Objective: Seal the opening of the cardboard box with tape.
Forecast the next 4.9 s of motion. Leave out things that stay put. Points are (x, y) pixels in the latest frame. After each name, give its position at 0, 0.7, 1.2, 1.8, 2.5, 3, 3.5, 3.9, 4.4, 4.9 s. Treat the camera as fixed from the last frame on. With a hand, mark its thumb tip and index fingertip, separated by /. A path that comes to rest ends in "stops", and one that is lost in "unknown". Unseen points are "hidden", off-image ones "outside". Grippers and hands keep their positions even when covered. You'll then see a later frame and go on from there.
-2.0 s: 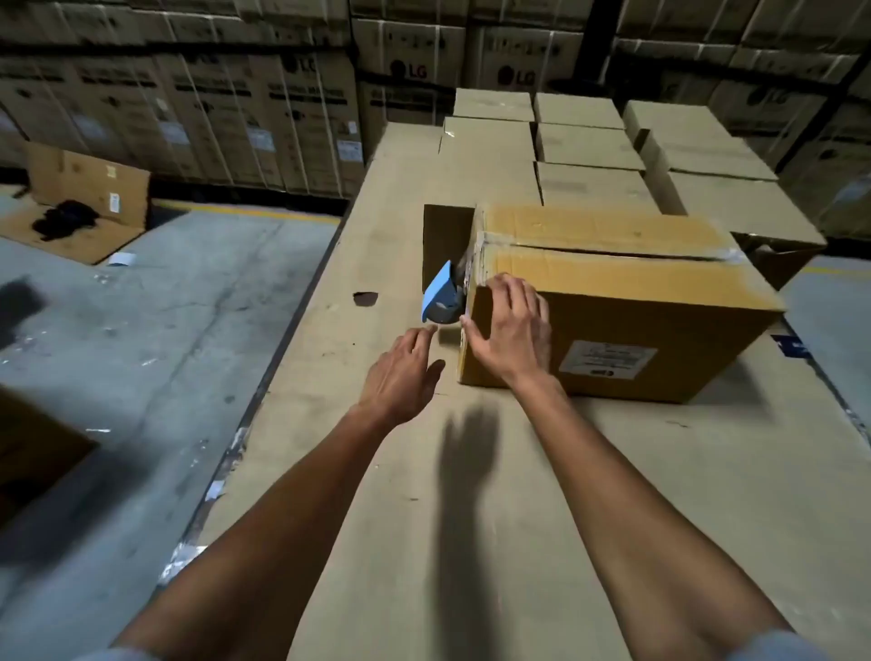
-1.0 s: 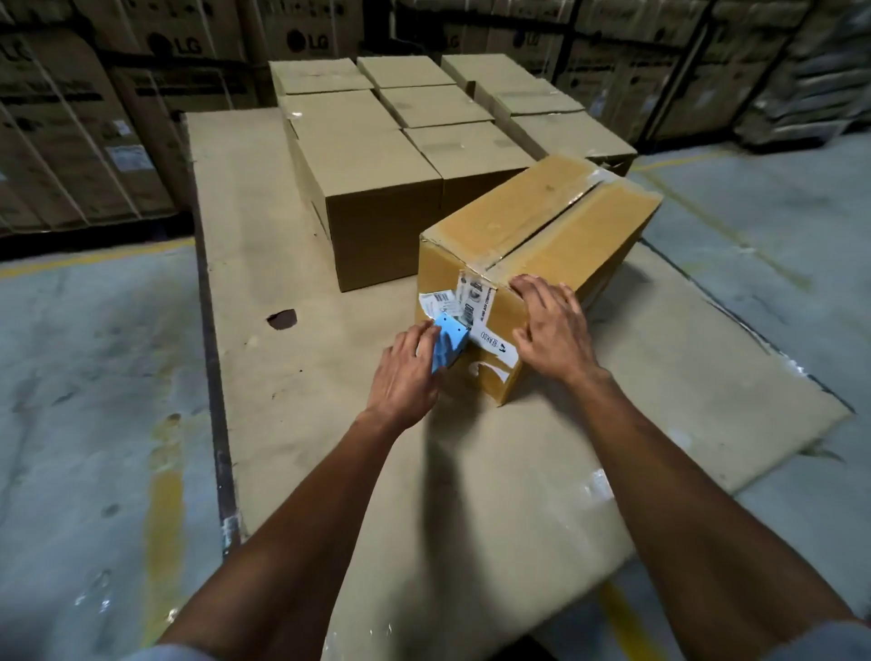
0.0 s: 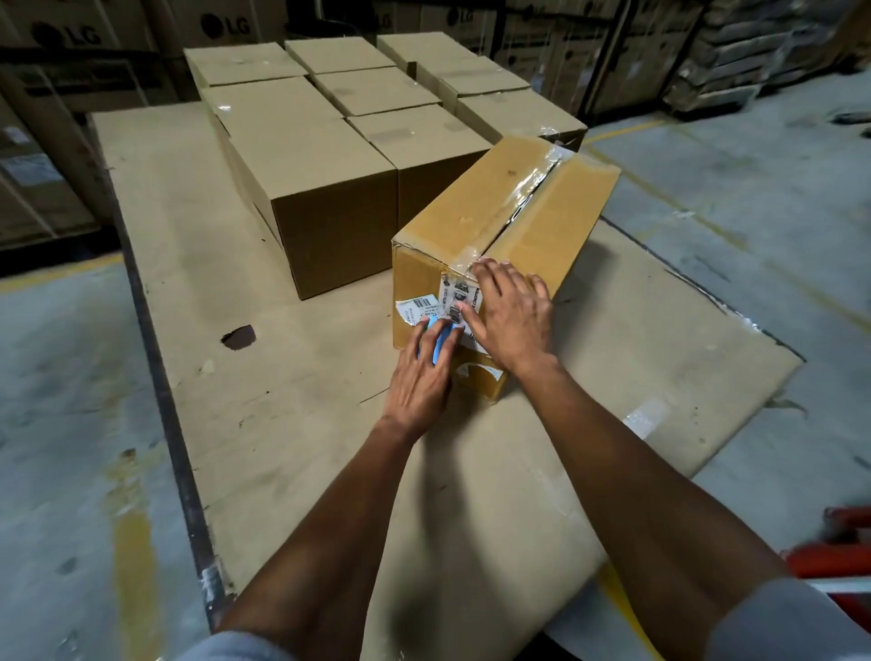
blue tape dispenser with clear tape roll: (441, 343) (430, 344) (431, 341) (431, 343) (425, 341) (424, 347) (417, 348) (407, 349) (427, 343) (426, 370)
left hand: (437, 381)/(450, 331) (446, 373)/(446, 325) (421, 363)/(444, 321) (432, 364)/(446, 325) (430, 367)/(448, 320) (441, 365)/(451, 324) (423, 369)/(440, 328) (414, 371)/(431, 329) (427, 374)/(434, 327) (422, 376)/(410, 324)
right hand: (462, 301)/(482, 265) (464, 324)/(479, 259) (458, 329)/(475, 258) (453, 320)/(464, 254) (459, 317)/(465, 255) (460, 326)/(465, 255) (453, 327)/(472, 247) (447, 332)/(455, 261) (447, 348)/(412, 282) (424, 346)/(401, 283)

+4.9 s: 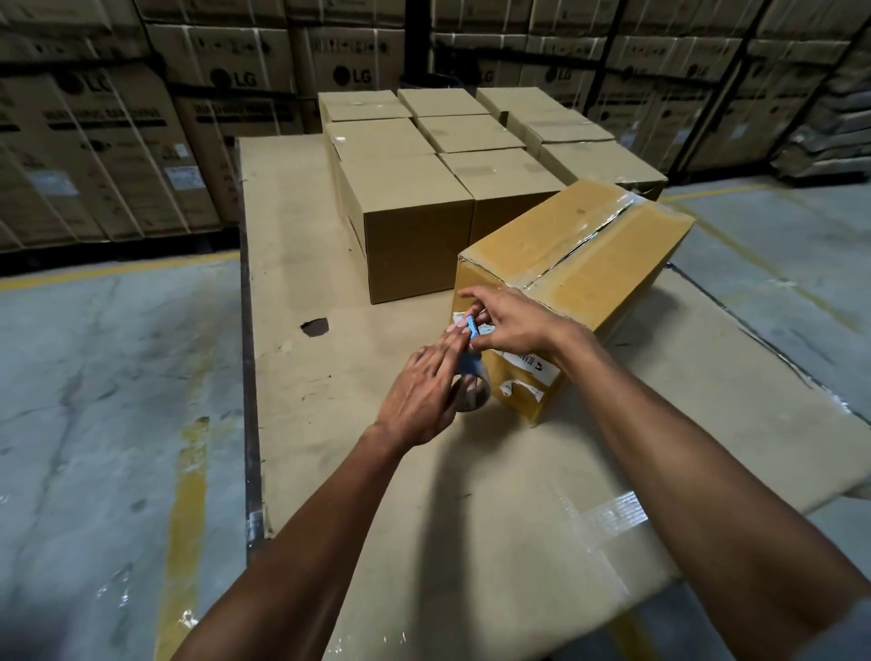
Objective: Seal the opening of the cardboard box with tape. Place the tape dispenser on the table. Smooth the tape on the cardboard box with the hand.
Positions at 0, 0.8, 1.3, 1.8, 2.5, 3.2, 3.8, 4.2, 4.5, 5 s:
blue tape dispenser with clear tape roll: (470, 368) (409, 382) (376, 379) (378, 371) (368, 367) (346, 366) stops
left hand: (466, 377)/(463, 328) (405, 427)/(402, 368) (373, 417)/(377, 375) (366, 402)/(376, 369) (356, 393)/(363, 353) (491, 302)/(487, 261) (519, 306)/(509, 284) (523, 299)/(503, 277) (515, 310)/(506, 273) (514, 329)/(510, 273)
right hand: (472, 349)/(461, 292) (427, 365)/(436, 374) (390, 368)/(401, 382) (415, 350)/(406, 379) (396, 331)/(391, 357) (516, 282)/(537, 253) (541, 311)/(562, 292) (531, 302)/(563, 299) (522, 315)/(561, 299) (518, 329)/(558, 298)

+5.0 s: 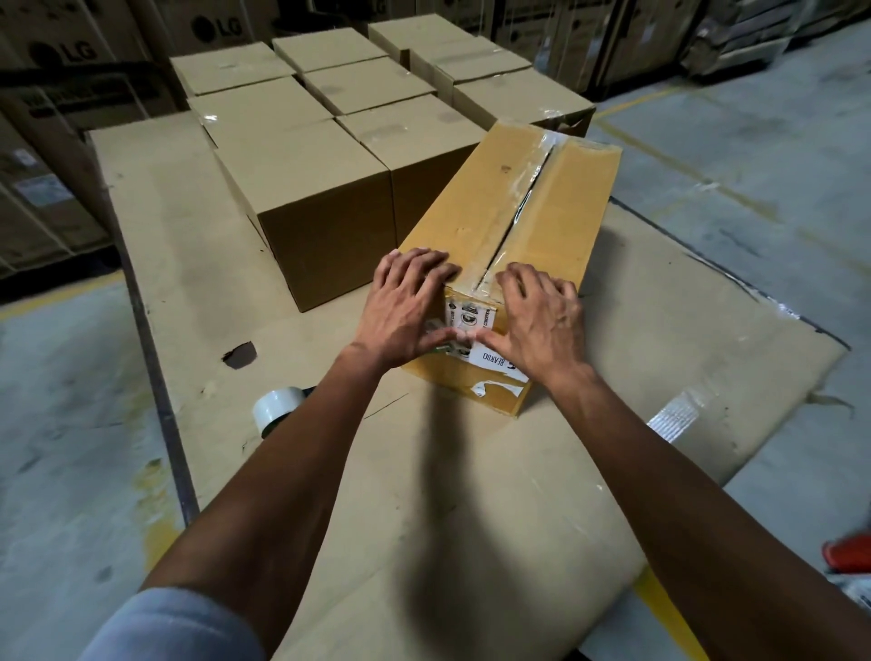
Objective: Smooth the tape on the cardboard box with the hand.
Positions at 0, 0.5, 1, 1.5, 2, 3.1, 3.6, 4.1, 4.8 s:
left hand: (466, 326)/(447, 261) (470, 320)/(446, 261) (463, 298)/(455, 250) (474, 308)/(476, 259) (468, 311)/(473, 275) (473, 303)/(480, 260) (457, 301)/(462, 281) (468, 308)/(472, 268) (474, 300)/(482, 252)
right hand: (470, 326)/(508, 280) (473, 315)/(508, 278) (476, 297)/(496, 260) (477, 303)/(497, 266) (480, 312)/(482, 274) (477, 300)/(485, 259) (484, 316)/(483, 280) (481, 306)/(484, 267) (475, 302)/(486, 257)

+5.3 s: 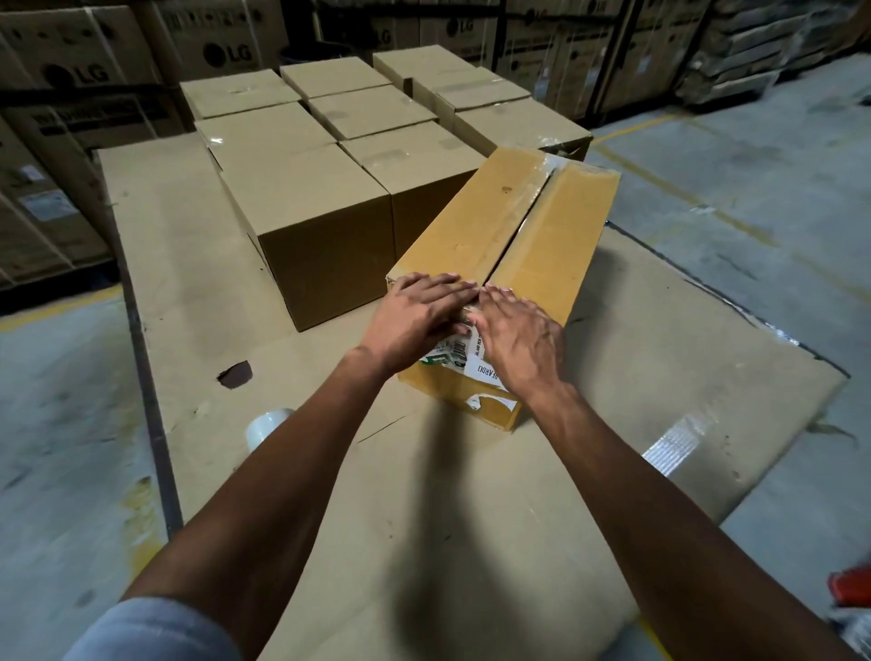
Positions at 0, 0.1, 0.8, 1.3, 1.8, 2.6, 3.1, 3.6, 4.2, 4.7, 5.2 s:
yellow-brown cardboard box with labels: (502, 273) (503, 274) (508, 269) (508, 269) (508, 270) (507, 269) (506, 271) (500, 276) (499, 274) (500, 277) (485, 278)
left hand: (468, 324)/(472, 286) (466, 326)/(471, 284) (464, 320)/(473, 278) (460, 312)/(472, 280) (455, 339)/(468, 277) (462, 336)/(468, 275) (457, 328)/(472, 285) (474, 329)/(485, 272) (450, 342)/(449, 300) (510, 346)/(470, 296) (539, 325)/(486, 273)
right hand: (474, 313)/(489, 290) (473, 319)/(491, 291) (471, 324)/(490, 289) (475, 310)/(487, 285) (472, 342)/(492, 287) (469, 334)/(491, 287) (478, 329)/(490, 281) (480, 327)/(490, 279) (480, 332)/(483, 294) (497, 319)/(490, 290) (531, 313)/(541, 249)

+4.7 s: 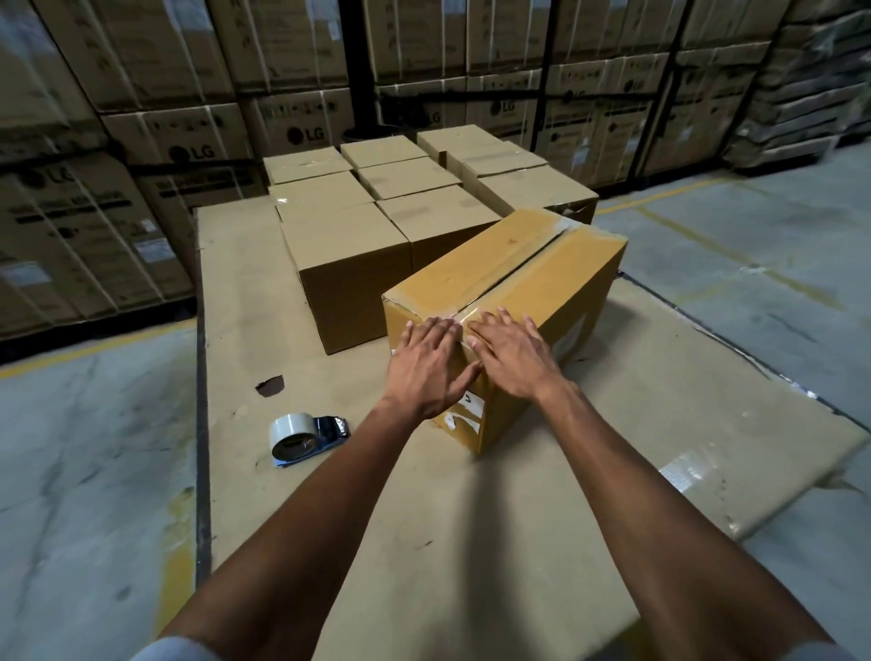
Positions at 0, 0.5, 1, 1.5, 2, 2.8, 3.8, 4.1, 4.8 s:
yellow-brown cardboard box with labels: (506, 316) (494, 318) (474, 310) (468, 301) (480, 294) stops
blue tape dispenser with clear tape roll: (305, 438) (305, 438) (305, 438) (305, 438) (305, 438) (322, 437) stops
left hand: (479, 360)/(454, 320) (504, 344)/(468, 303) (463, 323)/(457, 292) (433, 314)/(434, 277) (384, 379)/(373, 334) (308, 434)/(300, 408) (308, 423)/(300, 404) (300, 421)/(289, 401) (300, 418)/(278, 401)
right hand: (471, 338)/(471, 317) (508, 339)/(520, 286) (492, 325)/(496, 275) (470, 315)/(475, 265) (432, 367)/(415, 332) (336, 416)/(347, 421) (344, 419)/(349, 424) (349, 431)/(354, 433) (352, 426)/(350, 421)

